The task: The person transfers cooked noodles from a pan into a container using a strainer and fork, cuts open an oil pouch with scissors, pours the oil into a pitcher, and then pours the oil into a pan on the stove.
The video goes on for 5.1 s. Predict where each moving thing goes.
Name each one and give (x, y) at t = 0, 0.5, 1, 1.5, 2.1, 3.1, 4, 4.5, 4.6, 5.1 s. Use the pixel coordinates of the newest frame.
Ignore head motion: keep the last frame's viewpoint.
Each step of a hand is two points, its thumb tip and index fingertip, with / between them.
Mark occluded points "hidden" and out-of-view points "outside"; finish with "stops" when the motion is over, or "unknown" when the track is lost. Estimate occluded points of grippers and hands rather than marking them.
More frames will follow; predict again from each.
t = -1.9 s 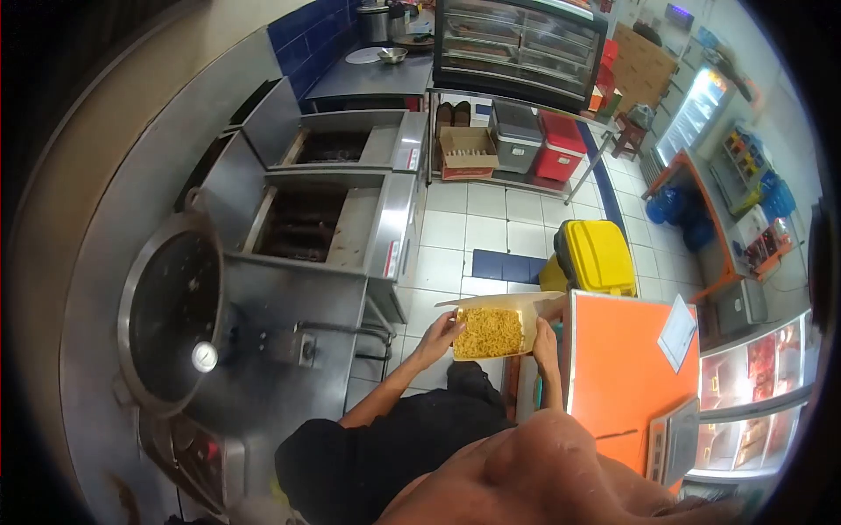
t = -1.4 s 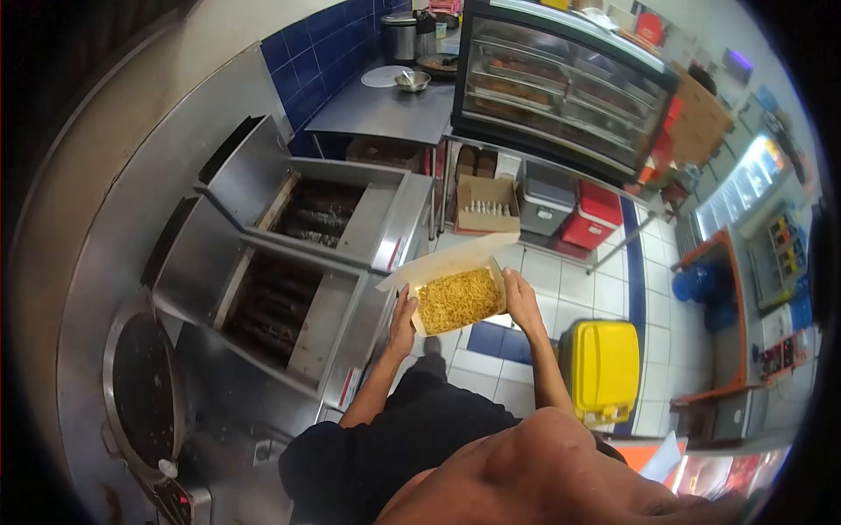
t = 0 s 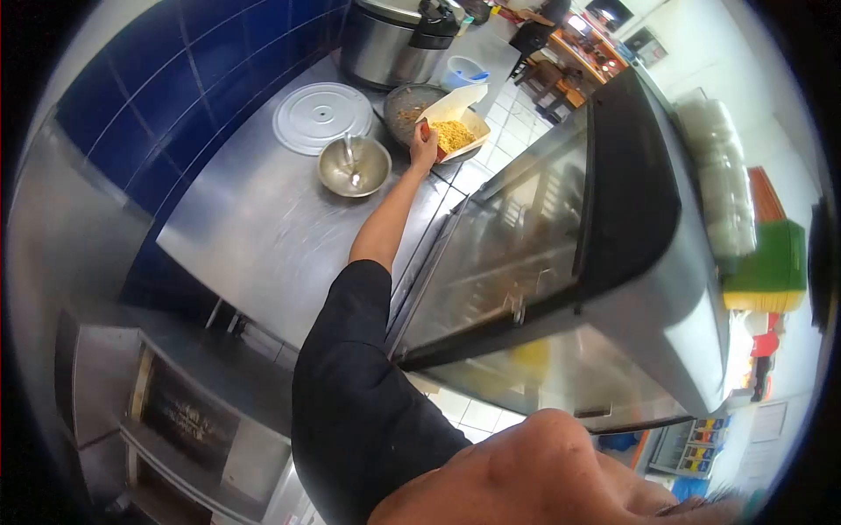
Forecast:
left hand: (436, 128)/(425, 122) (449, 136)/(432, 130) (429, 480)/(461, 489) outside outside outside unknown
right hand: (472, 429)/(469, 434) (480, 418)/(478, 421) (453, 456)/(456, 453) outside outside unknown

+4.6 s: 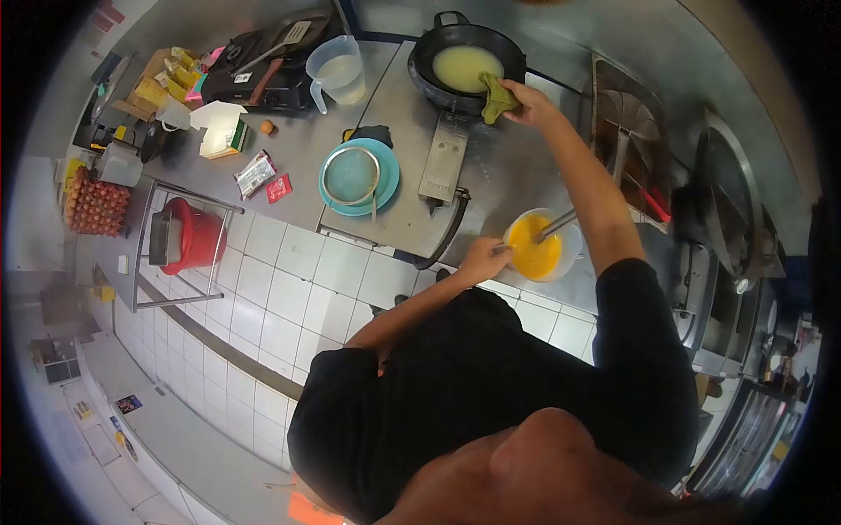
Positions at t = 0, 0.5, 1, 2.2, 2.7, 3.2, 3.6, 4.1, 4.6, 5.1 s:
green cloth: (497, 97) (501, 99) (511, 96) (317, 7) (237, 45) (266, 38) (270, 26) hidden hidden hidden
black wok with cloudy water: (468, 64) (465, 64) (465, 64) (260, 15) (198, 54) (226, 43) stops
left hand: (510, 251)/(507, 246) (531, 244)/(521, 236) (401, 264)/(394, 270) (267, 307)/(276, 314) (237, 323)/(250, 323) (230, 312)/(243, 313) (238, 313)/(248, 314) (255, 339)/(266, 334) (350, 367)/(354, 358) (379, 305)/(373, 297)
right hand: (498, 81)/(499, 89) (509, 80)/(507, 86) (520, 78)/(516, 82) outside (224, 38)/(237, 39) (251, 32)/(252, 35) (250, 39)/(255, 30) (169, 175)/(167, 167) (264, 424)/(264, 431) (296, 473)/(293, 477)

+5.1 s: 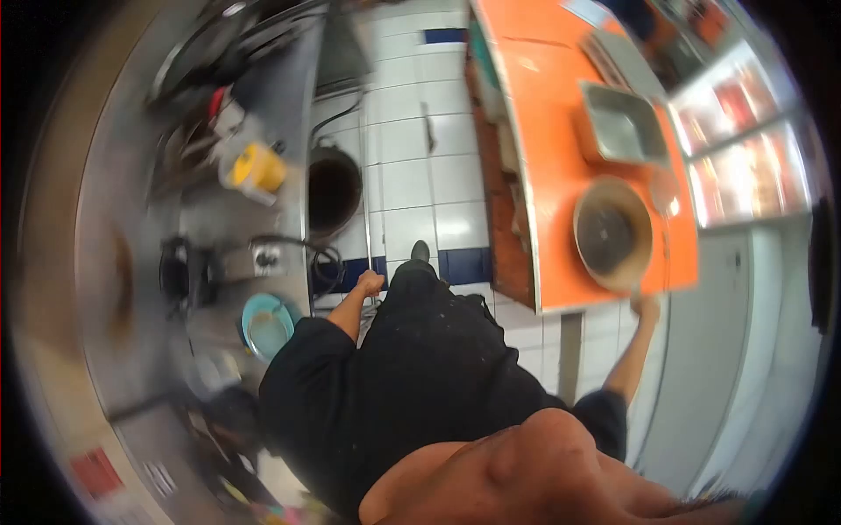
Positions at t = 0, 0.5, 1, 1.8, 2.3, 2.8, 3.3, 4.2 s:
beige frying pan: (612, 235) (566, 235) (373, 141) (159, 285) (162, 292) (160, 306) stops
left hand: (383, 277)/(380, 285) (388, 225)/(387, 233) (389, 278)/(390, 280) (398, 427)/(407, 423) (330, 518)/(332, 517) outside outside outside
right hand: (626, 294)/(636, 296) (539, 254)/(544, 267) (460, 214)/(474, 215) (194, 278)/(205, 267) (196, 279)/(206, 263) (212, 342)/(211, 318) (205, 444)/(200, 439) outside

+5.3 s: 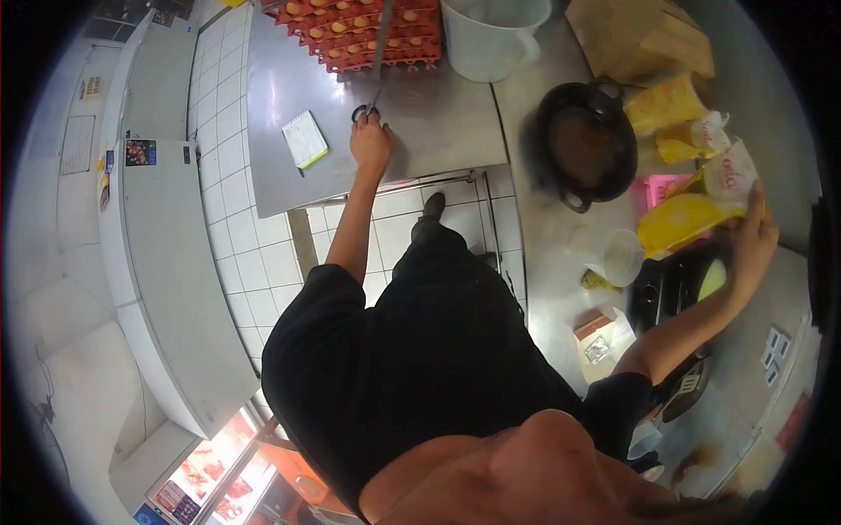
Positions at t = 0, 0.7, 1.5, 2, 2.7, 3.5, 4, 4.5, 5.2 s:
yellow cooking oil pouch: (696, 206) (465, 119) (439, 118) (435, 118) (437, 120) (445, 120) (474, 108) (447, 115) (447, 115)
black-handled scissors: (369, 110) (396, 119) (424, 104) (387, 120) (398, 100) (394, 95) (367, 121) stops
left hand: (389, 126)/(380, 119) (381, 129)/(380, 129) (407, 121)/(407, 106) (363, 134)/(362, 118) (375, 115)/(374, 99) (374, 105)/(375, 89) (370, 127)/(362, 127) (384, 117)/(368, 117) (451, 263)/(446, 253)
right hand: (754, 186)/(739, 192) (483, 96)/(469, 119) (411, 101)/(417, 92) (406, 90)/(413, 86) (406, 90)/(408, 85) (412, 84)/(411, 81) (416, 99)/(423, 93) (563, 379)/(569, 380) (533, 478)/(531, 477)

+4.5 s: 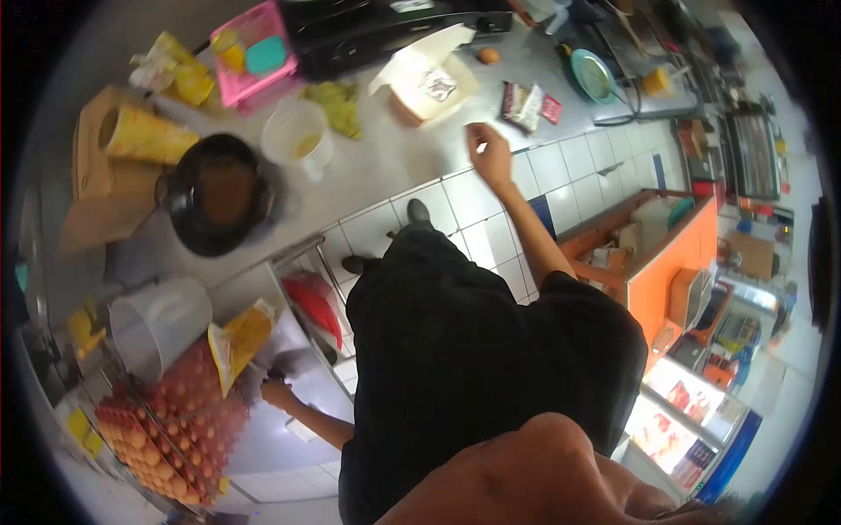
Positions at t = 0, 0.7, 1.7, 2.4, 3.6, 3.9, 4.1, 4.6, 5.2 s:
black-handled scissors: hidden hidden hidden hidden (660, 129) (622, 167) (593, 219) (440, 353) (251, 409)
teal plate with mesh strainer: (593, 76) (593, 76) (551, 65) (544, 53) stops
left hand: (269, 371)/(274, 382) (382, 275)/(375, 281) (505, 187)/(503, 191) (500, 207)/(494, 209) (627, 151)/(620, 150) (629, 174)/(623, 170) (595, 219)/(589, 220) (444, 343)/(445, 340) (261, 406)/(251, 410)
right hand: (468, 137)/(467, 129) (617, 113)/(617, 114) (572, 91)/(566, 91) (632, 118)/(631, 109) (658, 130)/(659, 134) (622, 164)/(621, 156) (600, 215)/(598, 207) (426, 355)/(415, 352) (222, 402)/(217, 397)

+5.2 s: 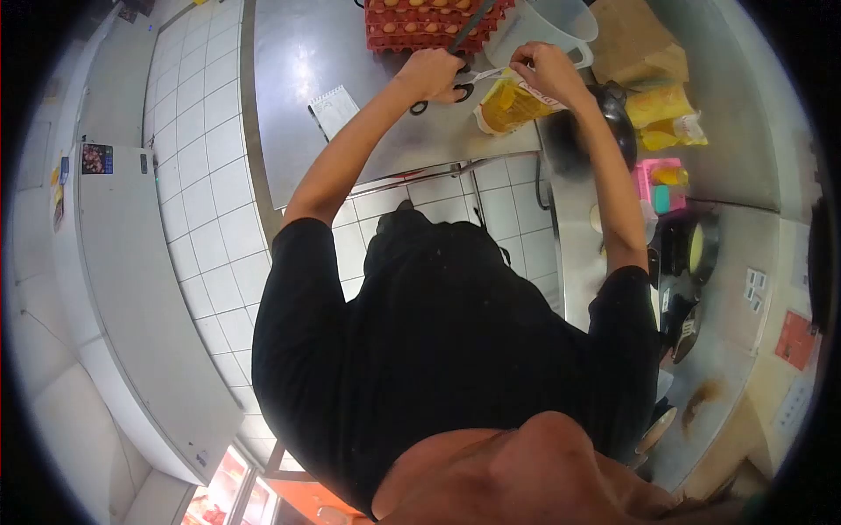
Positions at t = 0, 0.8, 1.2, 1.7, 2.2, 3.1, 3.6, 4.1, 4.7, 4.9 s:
yellow cooking oil pouch: (516, 101) (518, 104) (517, 102) (517, 103) (518, 101) (508, 99) (502, 100) (543, 160) (605, 289) (606, 291)
black-handled scissors: (472, 80) (481, 72) (481, 73) (480, 68) (492, 67) (445, 110) stops
left hand: (460, 90)/(450, 72) (471, 79)/(465, 60) (470, 80)/(463, 61) (467, 76)/(465, 62) (478, 72)/(474, 58) (443, 121)/(428, 112) (479, 111)/(475, 86) (555, 173)/(574, 151) (624, 293)/(625, 296) (634, 287)/(632, 297)
right hand: (516, 64)/(515, 59) (516, 63)/(516, 59) (517, 62)/(516, 58) (514, 62)/(515, 58) (516, 60)/(519, 56) (541, 66)/(544, 65) (526, 83)/(536, 83) (612, 165)/(620, 169) (660, 245)/(657, 250) (654, 240)/(650, 249)

